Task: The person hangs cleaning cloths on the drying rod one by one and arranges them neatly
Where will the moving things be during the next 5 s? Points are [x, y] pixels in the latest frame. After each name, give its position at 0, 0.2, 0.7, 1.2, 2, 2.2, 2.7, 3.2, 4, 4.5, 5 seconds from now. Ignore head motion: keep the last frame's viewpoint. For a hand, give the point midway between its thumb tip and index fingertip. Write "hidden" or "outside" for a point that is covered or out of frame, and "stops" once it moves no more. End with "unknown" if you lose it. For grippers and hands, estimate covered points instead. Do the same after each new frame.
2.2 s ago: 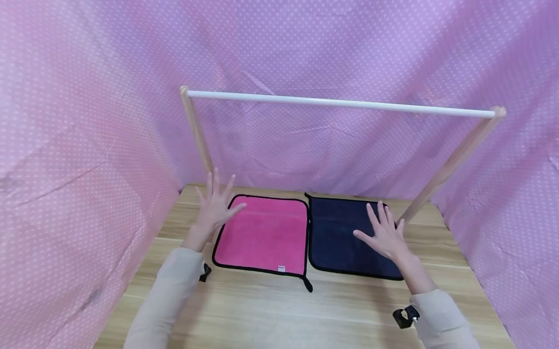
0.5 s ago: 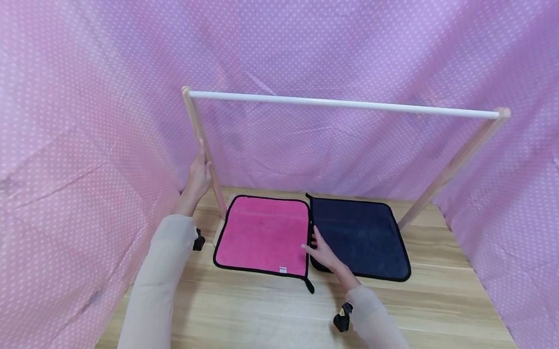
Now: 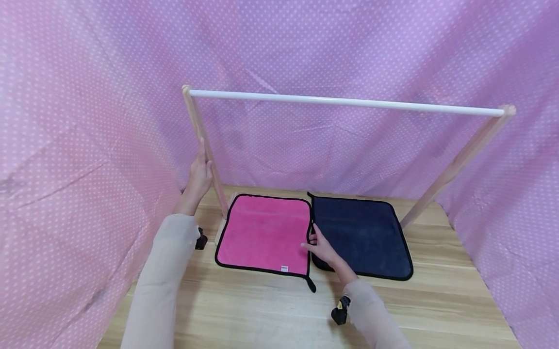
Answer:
pink cloth with black trim: [266, 233] [266, 233] [265, 232] [264, 231] [263, 227] [269, 221] [282, 205] [286, 186] [292, 154] [297, 130] [296, 107]
right hand: [307, 235] [306, 236] [298, 241] [295, 239] [285, 213] [283, 207] [293, 188] [303, 170] [308, 133] [311, 104] [318, 72]

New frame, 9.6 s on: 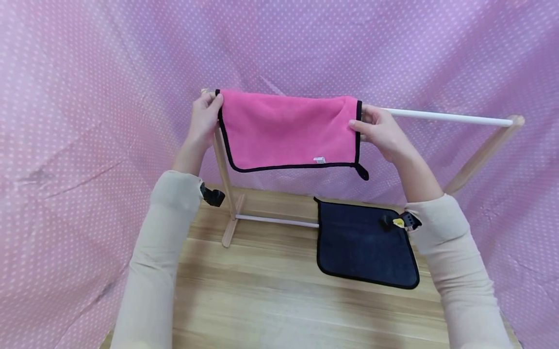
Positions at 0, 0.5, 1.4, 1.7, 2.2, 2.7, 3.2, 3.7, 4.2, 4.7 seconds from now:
pink cloth with black trim: [289, 128] [290, 127] [280, 124] stops
left hand: [221, 94] [230, 119] [207, 95] [209, 96] [208, 98] [207, 114] [210, 143] [213, 162] [219, 171] [221, 174]
right hand: [346, 116] [349, 124] [344, 116] [347, 111] [342, 116] [342, 123] [338, 151] [341, 168] [346, 188] [347, 207]

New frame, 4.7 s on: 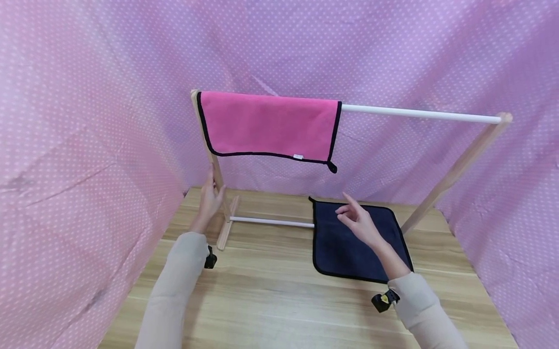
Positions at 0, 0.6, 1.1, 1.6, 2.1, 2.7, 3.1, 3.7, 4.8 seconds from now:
right hand: [340, 206] [345, 227] [355, 235] [369, 237] [383, 239] [399, 243] [405, 245] [399, 247] [393, 213]

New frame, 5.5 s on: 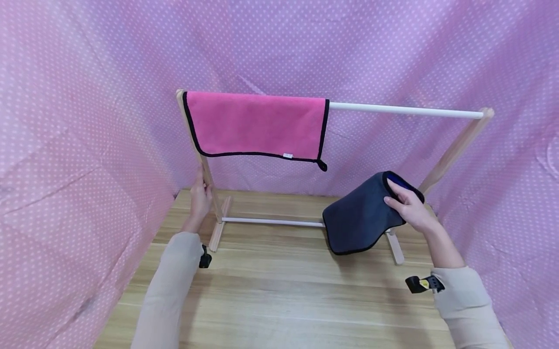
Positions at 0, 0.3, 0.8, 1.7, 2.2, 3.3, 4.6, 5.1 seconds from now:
dark navy cloth with black trim: [367, 213] [368, 210] [378, 200] [385, 179] [383, 165] [397, 141] stops
left hand: [201, 175] [201, 175] [201, 175] [201, 175] [201, 176] [201, 173] [210, 183] [252, 188]
right hand: [385, 189] [390, 186] [401, 177] [409, 143] [415, 123] [443, 70] [438, 77] [437, 78]

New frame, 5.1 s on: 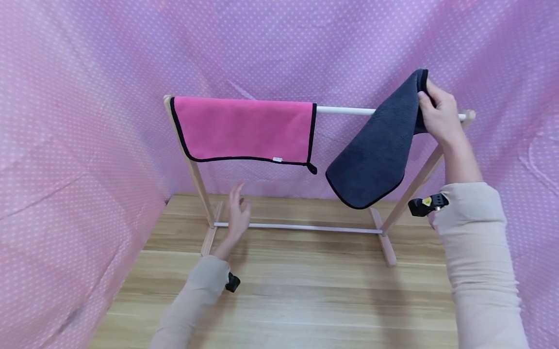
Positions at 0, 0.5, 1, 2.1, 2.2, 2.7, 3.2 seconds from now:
dark navy cloth with black trim: [382, 145] [381, 145] [380, 145] [381, 144] [381, 144] [383, 144] [396, 133]
left hand: [243, 193] [281, 195] [310, 197] [335, 183] [336, 182] [336, 169] [336, 141]
right hand: [420, 81] [421, 80] [420, 81] [422, 82] [421, 83] [426, 80] [458, 77]

